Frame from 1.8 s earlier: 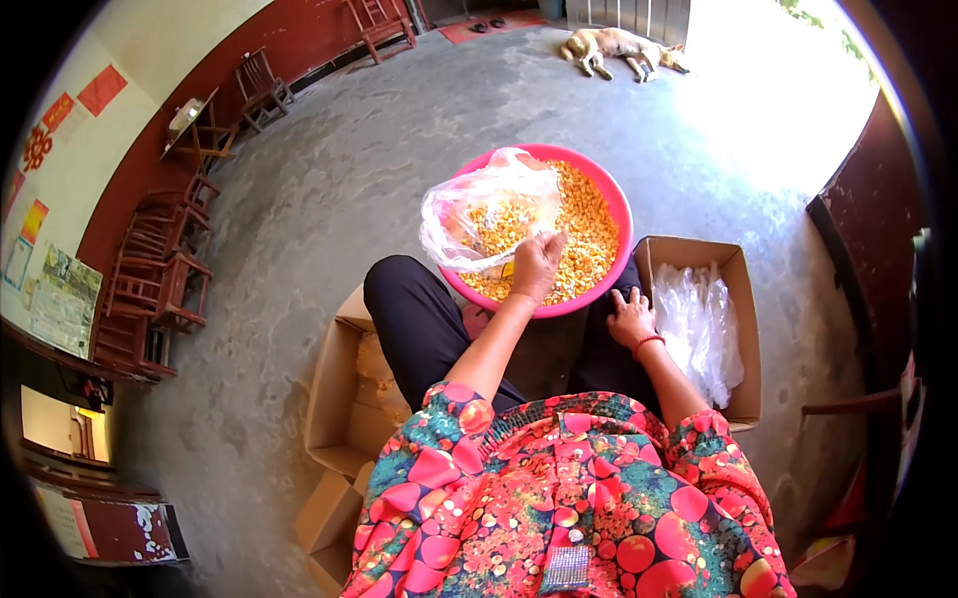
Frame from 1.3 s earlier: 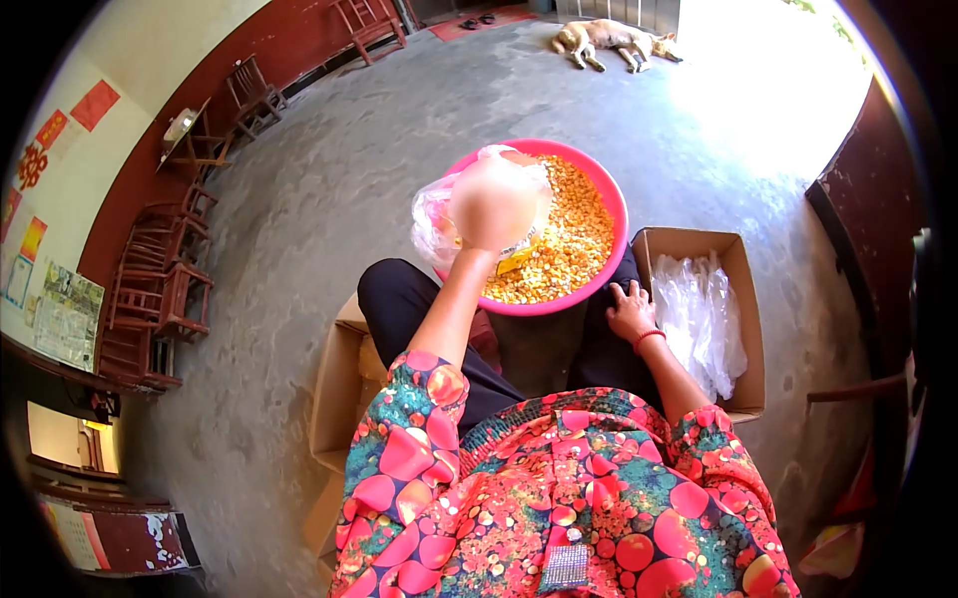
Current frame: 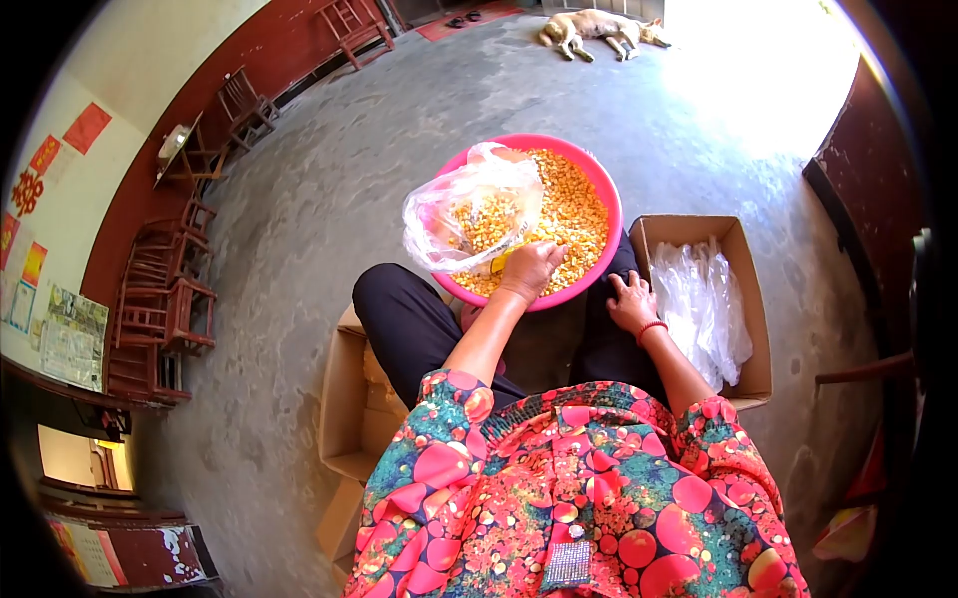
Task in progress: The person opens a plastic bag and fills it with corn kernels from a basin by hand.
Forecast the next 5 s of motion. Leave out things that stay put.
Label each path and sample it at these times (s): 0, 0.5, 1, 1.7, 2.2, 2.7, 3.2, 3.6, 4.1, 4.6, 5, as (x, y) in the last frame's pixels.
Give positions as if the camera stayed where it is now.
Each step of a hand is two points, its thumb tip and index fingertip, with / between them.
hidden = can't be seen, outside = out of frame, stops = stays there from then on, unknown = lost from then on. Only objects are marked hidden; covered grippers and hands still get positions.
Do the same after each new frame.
left hand: (565, 250)/(552, 258) (517, 189)/(509, 205) (514, 196)/(506, 200) (569, 262)/(560, 259) (571, 256)/(555, 264) (567, 248)/(551, 258) (493, 195)/(484, 192) (555, 248)/(550, 240) (570, 270)/(558, 268) (570, 267)/(550, 273) (563, 259)/(544, 268)

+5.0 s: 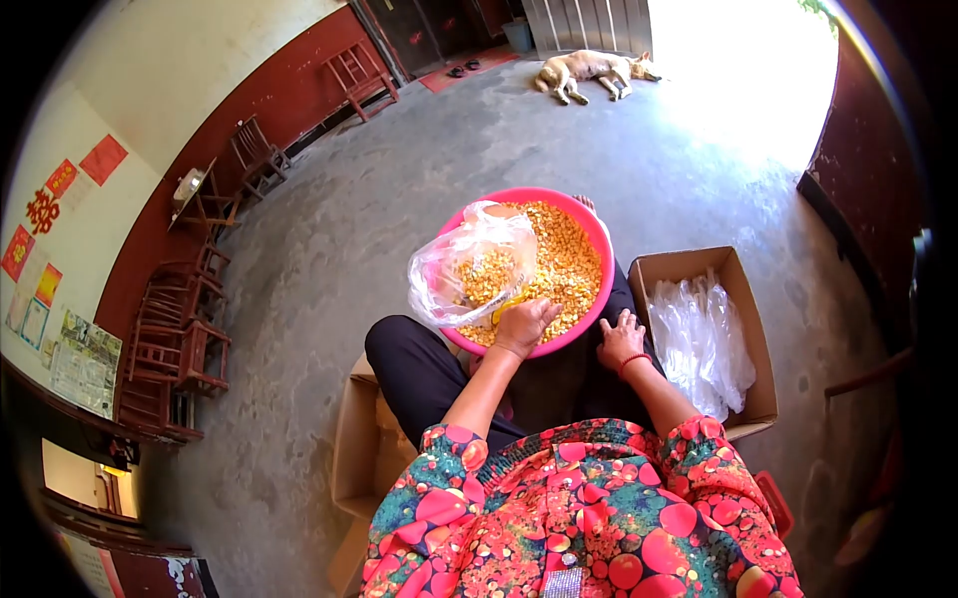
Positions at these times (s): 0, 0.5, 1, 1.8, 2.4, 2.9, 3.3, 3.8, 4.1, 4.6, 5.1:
left hand: (559, 307)/(542, 316) (555, 300)/(538, 312) (483, 250)/(475, 258) (579, 312)/(577, 303) (570, 305)/(558, 310) (540, 272)/(527, 284) (483, 255)/(477, 258) (560, 296)/(556, 293) (576, 318)/(575, 306) (572, 317)/(565, 315) (571, 316)/(559, 318)

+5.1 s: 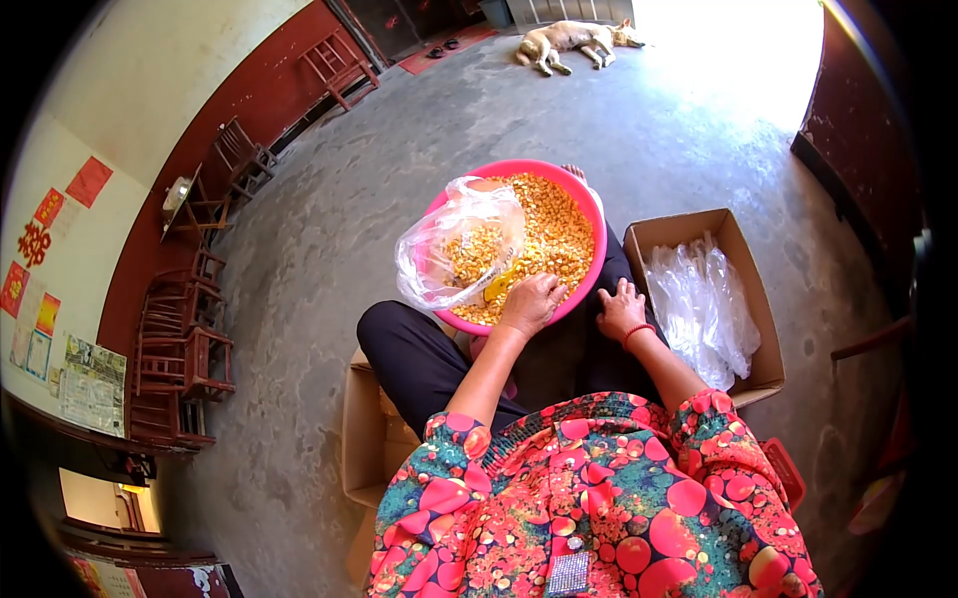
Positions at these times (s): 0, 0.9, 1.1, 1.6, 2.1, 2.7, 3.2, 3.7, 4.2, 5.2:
left hand: (565, 287)/(553, 290) (563, 281)/(547, 295) (559, 277)/(542, 293) (517, 239)/(501, 258) (491, 235)/(484, 237) (565, 290)/(557, 286) (565, 286)/(550, 295) (560, 276)/(544, 288) (474, 221)/(466, 234) (565, 288)/(558, 286)

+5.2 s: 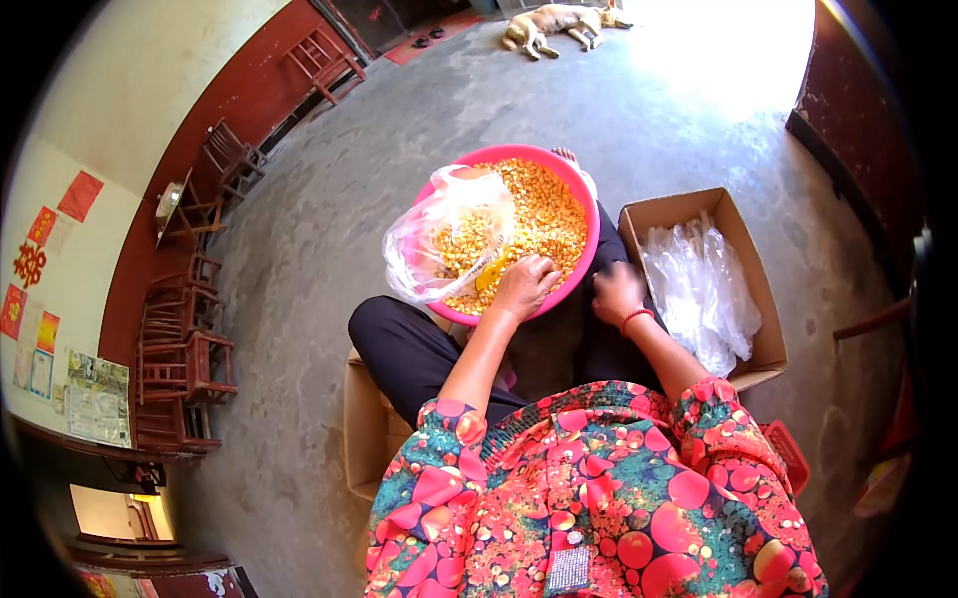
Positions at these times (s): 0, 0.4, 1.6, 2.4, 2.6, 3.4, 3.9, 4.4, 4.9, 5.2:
left hand: (558, 274)/(551, 273) (558, 271)/(545, 280) (486, 206)/(479, 209) (560, 267)/(548, 266) (561, 269)/(547, 275) (550, 238)/(533, 255) (476, 205)/(467, 222) (529, 261)/(523, 259) (546, 281)/(532, 282) (545, 275)/(528, 286)

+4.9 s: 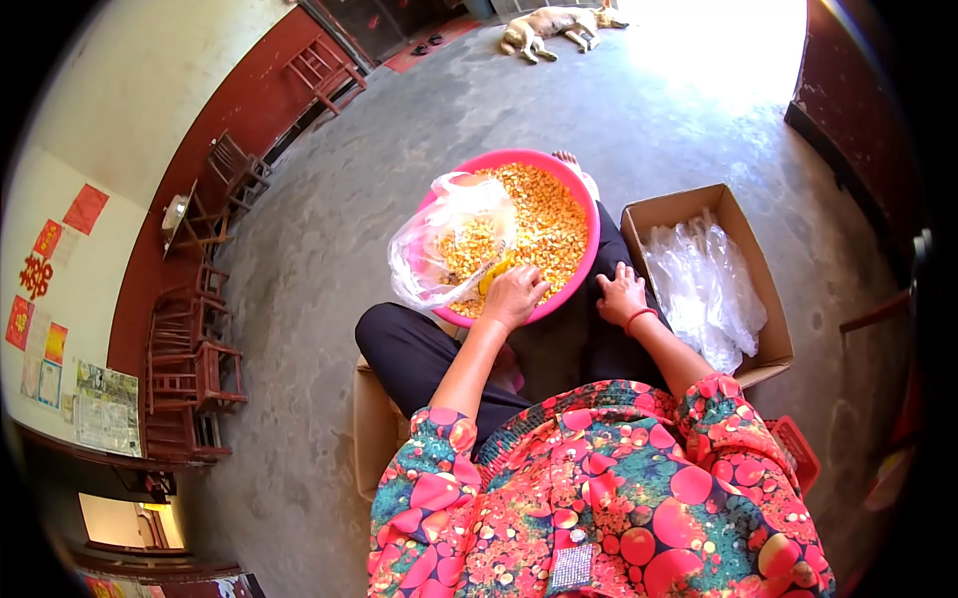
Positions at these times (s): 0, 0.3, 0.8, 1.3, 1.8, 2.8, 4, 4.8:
clear plastic bag with yellow print: (452, 239) (452, 239) (452, 239) (455, 227) (452, 223) (369, 273) (367, 281) (381, 273)
left hand: (548, 284)/(535, 285) (547, 278)/(531, 288) (523, 241)/(509, 255) (495, 250)/(479, 252) (483, 251)/(476, 252) (431, 284)/(384, 272) (435, 255)/(430, 244) (428, 264)/(426, 248)
right hand: (602, 303)/(603, 281) (602, 303)/(603, 279) (602, 303)/(602, 279) (601, 285)/(600, 270) (601, 285)/(602, 269) (585, 280)/(580, 277) (511, 227)/(509, 236) (473, 214)/(462, 199)

